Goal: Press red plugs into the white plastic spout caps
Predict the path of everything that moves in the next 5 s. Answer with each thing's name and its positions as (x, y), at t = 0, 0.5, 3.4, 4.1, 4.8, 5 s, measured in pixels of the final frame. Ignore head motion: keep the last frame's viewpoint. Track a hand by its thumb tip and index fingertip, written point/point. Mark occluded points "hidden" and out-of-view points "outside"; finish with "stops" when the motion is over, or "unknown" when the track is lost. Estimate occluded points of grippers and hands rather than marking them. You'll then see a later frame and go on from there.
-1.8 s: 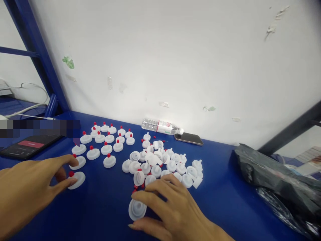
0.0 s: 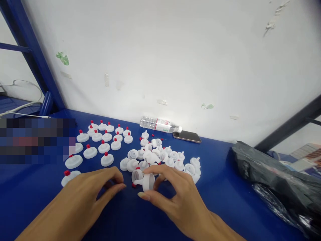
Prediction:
white spout cap: (147, 182) (148, 189) (97, 168) stops
white spout cap: (137, 176) (137, 176) (153, 175) (148, 184) (118, 168) (114, 171)
small red plug: (121, 191) (131, 190) (95, 163) stops
left hand: (123, 183)/(122, 189) (136, 188)/(134, 187) unknown
right hand: (139, 194)/(141, 173) (139, 202)/(141, 180) (146, 182)/(146, 167) (136, 206)/(148, 179) (158, 165)/(155, 167) (160, 165)/(156, 166)

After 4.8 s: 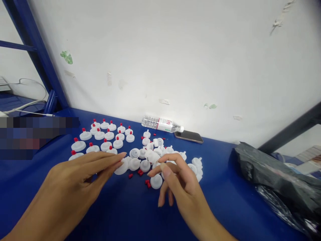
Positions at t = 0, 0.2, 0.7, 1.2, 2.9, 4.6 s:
white spout cap: (121, 167) (116, 169) (111, 168) stops
white spout cap: (156, 181) (156, 181) (155, 182) (153, 184) (126, 192) (58, 154)
small red plug: hidden hidden hidden (146, 181) (146, 181) (66, 144)
left hand: (118, 165)/(123, 159) (110, 166)/(121, 162) (112, 159)/(114, 164) unknown
right hand: (161, 164)/(157, 166) (163, 164)/(159, 165) (156, 173)/(158, 176) (159, 172)/(162, 183) (151, 178)/(141, 174) (151, 173)/(152, 174)

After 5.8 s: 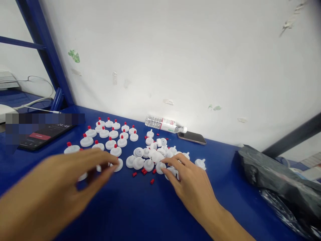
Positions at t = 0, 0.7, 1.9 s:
white spout cap: (161, 168) (128, 179) (140, 192)
left hand: (123, 174)/(120, 169) (132, 183)/(133, 170) (142, 197)/(148, 180)
right hand: (165, 168)/(162, 165) (156, 182)/(151, 177) (149, 185)/(148, 186)

